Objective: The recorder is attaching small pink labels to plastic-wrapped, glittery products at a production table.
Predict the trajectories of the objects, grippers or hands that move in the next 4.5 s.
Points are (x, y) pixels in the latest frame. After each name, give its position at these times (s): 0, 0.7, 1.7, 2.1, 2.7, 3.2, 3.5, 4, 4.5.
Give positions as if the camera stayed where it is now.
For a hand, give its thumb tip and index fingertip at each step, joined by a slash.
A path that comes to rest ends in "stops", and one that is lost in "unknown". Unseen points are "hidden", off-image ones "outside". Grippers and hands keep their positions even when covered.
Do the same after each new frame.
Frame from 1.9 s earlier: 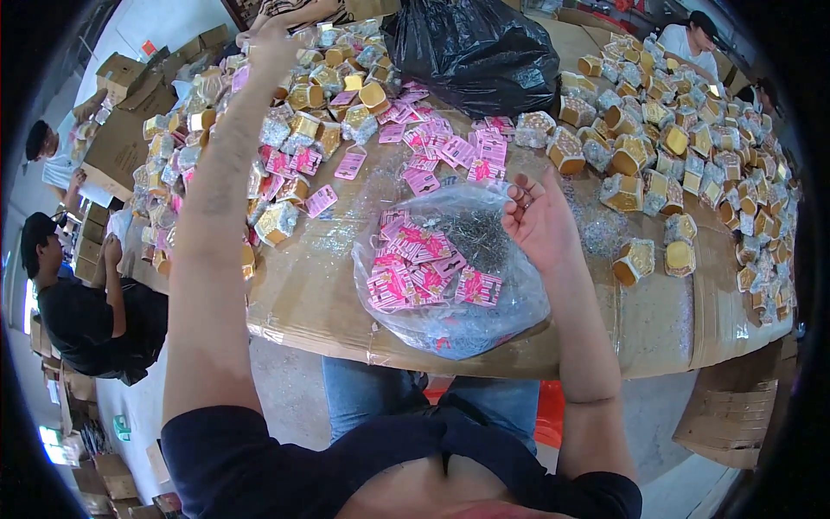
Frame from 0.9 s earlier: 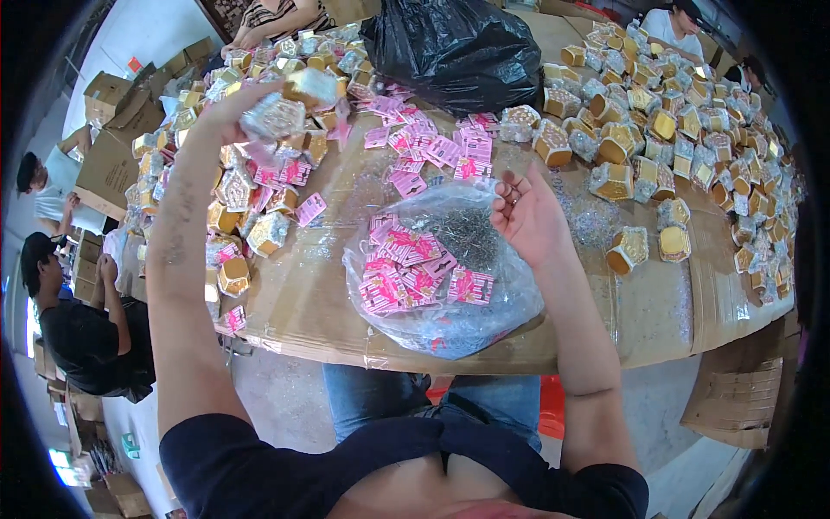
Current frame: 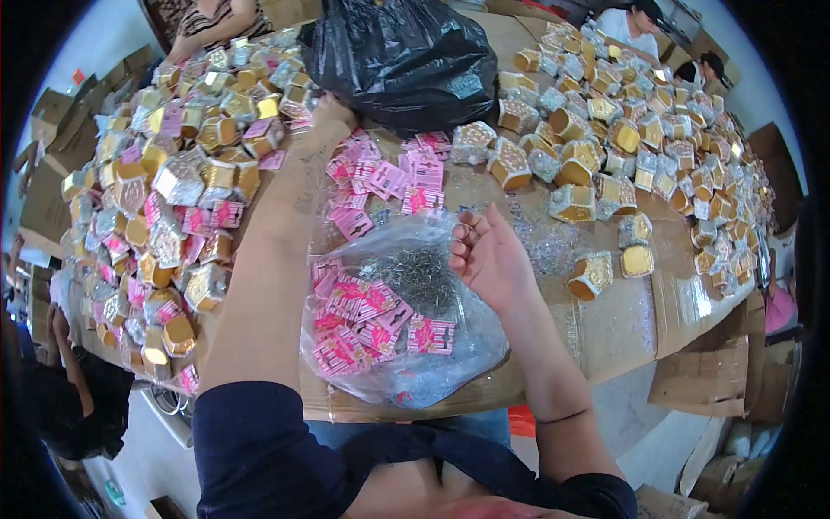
loose pile of pink labels: (383, 169) (392, 189) (385, 191) stops
glittery gingerbread house ornament: hidden (305, 118) (299, 113) (262, 115) hidden hidden hidden hidden hidden
glittery gingerbread house ornament: hidden (327, 108) (327, 108) (327, 108) (241, 99) (166, 41) (96, 149) hidden hidden
left hand: (344, 115)/(337, 99) (355, 176)/(363, 157) (311, 99)/(288, 79) (274, 89)/(272, 83) (242, 122)/(258, 103) (180, 55)/(165, 40) (118, 136)/(113, 113) (228, 103)/(227, 88) (272, 206)/(271, 193)
right hand: (492, 203)/(464, 217) (493, 201)/(466, 215) (483, 204)/(458, 216) (478, 205)/(453, 217) (433, 204)/(410, 221) (473, 205)/(454, 215) (478, 202)/(461, 212) (540, 181)/(519, 185) (557, 205)/(588, 185)

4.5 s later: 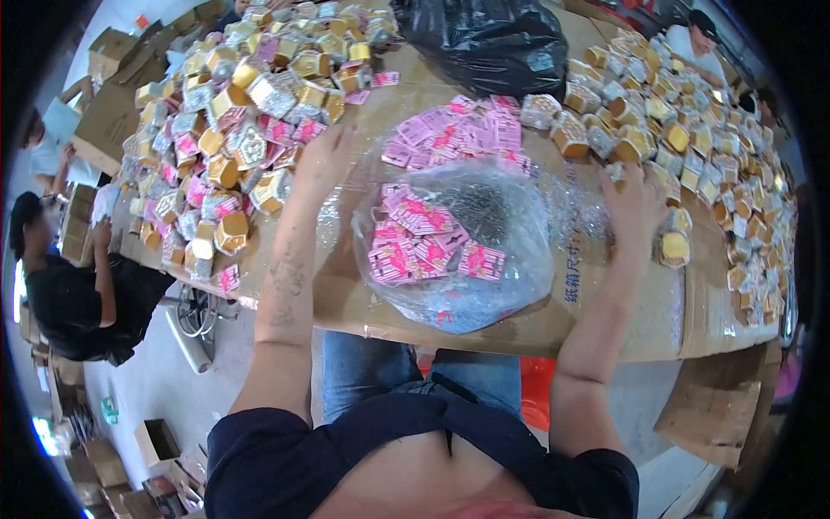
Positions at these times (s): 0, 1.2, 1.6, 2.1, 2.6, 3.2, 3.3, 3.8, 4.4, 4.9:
glittery gingerbread house ornament: hidden (558, 171) (533, 163) (533, 163) (533, 163) (533, 163) (533, 163) (533, 163) (537, 168) (520, 169)
small pink label: hidden hidden (427, 214) (430, 193) (476, 185) (484, 214) (471, 195) (470, 230) (464, 220) (450, 236)
left hand: (351, 130)/(350, 122) (429, 205)/(432, 195) (441, 181)/(438, 172) (436, 163)/(443, 158) (475, 201)/(477, 144) (472, 199)/(481, 153) (475, 199)/(481, 162) (478, 207)/(473, 202) (468, 192)/(465, 191) (468, 194)/(464, 195)
right hand: (607, 177)/(637, 163) (546, 186)/(563, 149) (487, 227)/(487, 211) (496, 210)/(500, 205) (506, 181)/(499, 181) (497, 186)/(487, 185) (496, 190)/(484, 188) (483, 202)/(480, 207) (535, 164)/(574, 133) (537, 186)/(542, 141)

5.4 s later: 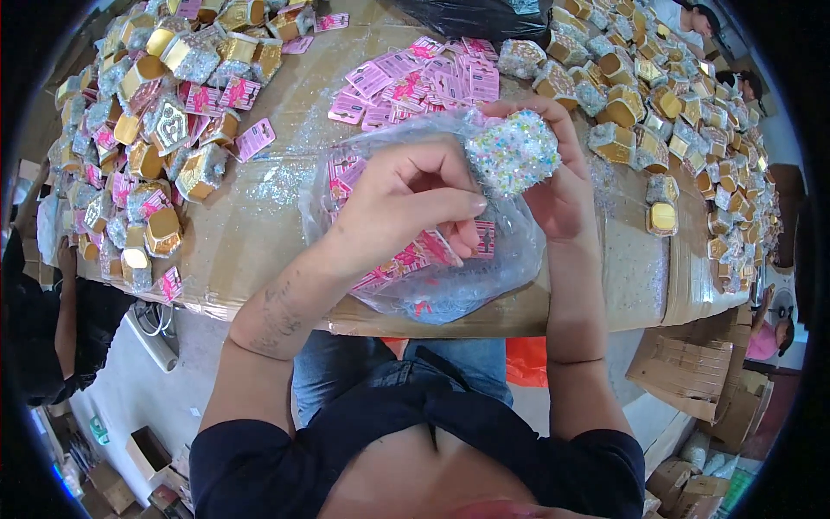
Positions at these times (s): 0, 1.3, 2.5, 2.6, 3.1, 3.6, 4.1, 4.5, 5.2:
glittery gingerbread house ornament: (514, 152) (513, 167) (522, 161) (521, 161) (528, 157) (519, 151) (518, 149) (462, 117) (268, 198)
small pink label: (440, 247) (431, 277) (443, 259) (442, 258) (443, 222) (440, 212) (443, 208) (414, 190) (258, 154)
left hand: (475, 197)/(465, 200) (474, 208)/(463, 211) (458, 175)/(457, 186) (457, 173)/(457, 184) (480, 178)/(472, 178) (463, 172)/(454, 170) (450, 157)/(458, 154) (444, 141)/(417, 67) (406, 236)/(405, 198)
right hand: (531, 161)/(524, 100) (533, 157)/(522, 108) (542, 163)/(541, 115) (542, 162)/(543, 114) (552, 158)/(547, 108) (535, 156)/(527, 103) (538, 153)/(541, 96) (498, 157)/(512, 89) (480, 182)/(481, 174)

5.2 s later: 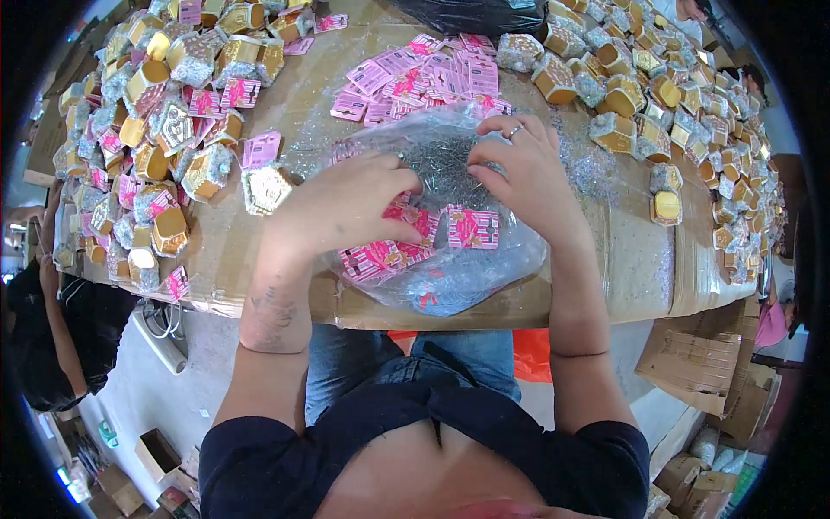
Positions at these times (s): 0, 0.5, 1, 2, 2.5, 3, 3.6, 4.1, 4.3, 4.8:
small pink label: (409, 218) (416, 218) (446, 165) (457, 148) (470, 145) (458, 164) (429, 211) (457, 225) (468, 233) (466, 224)
left hand: (410, 228)/(409, 192) (414, 185)/(413, 180) (427, 119)/(457, 118) (463, 146)/(470, 131) (471, 164)/(474, 155) (454, 136)/(456, 141) (468, 167)/(475, 178) (480, 181)/(485, 180) (477, 174)/(483, 171) (464, 156)/(472, 154)
right hand: (482, 174)/(482, 166) (496, 143)/(498, 137) (513, 138)/(509, 133) (521, 130)/(523, 111) (499, 142)/(493, 128) (487, 166)/(494, 158) (493, 184)/(476, 138) (489, 172)/(494, 165) (487, 169)/(494, 161) (617, 108)/(658, 110)

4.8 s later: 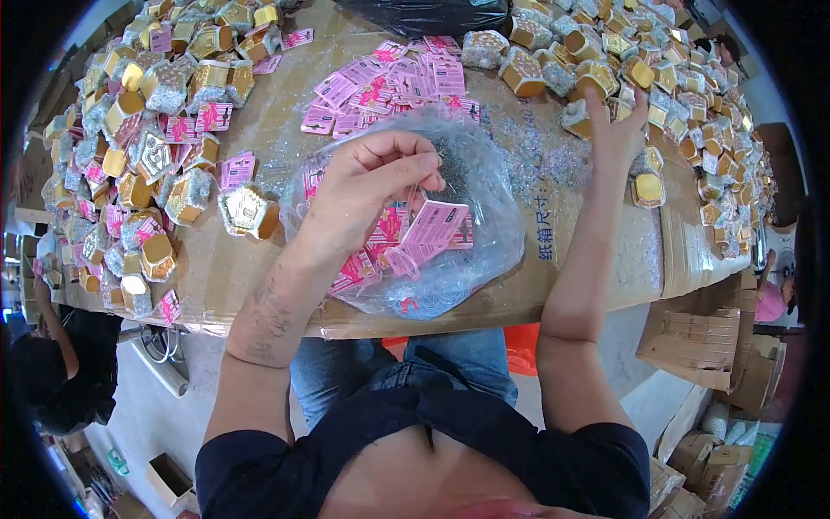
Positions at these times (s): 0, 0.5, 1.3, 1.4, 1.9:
glittery gingerbread house ornament: (586, 118) (547, 77) (457, 122) stops
small pink label: (434, 227) (429, 221) (413, 208) (408, 223) (413, 201)
left hand: (425, 160)/(434, 157) (417, 155)/(423, 156) (414, 159)/(414, 151) (413, 159)/(413, 151) (404, 154)/(402, 144)
right hand: (586, 93)/(630, 91) (548, 85)/(570, 64) (474, 143)/(481, 67) (473, 146)/(487, 65) (461, 153)/(511, 61)

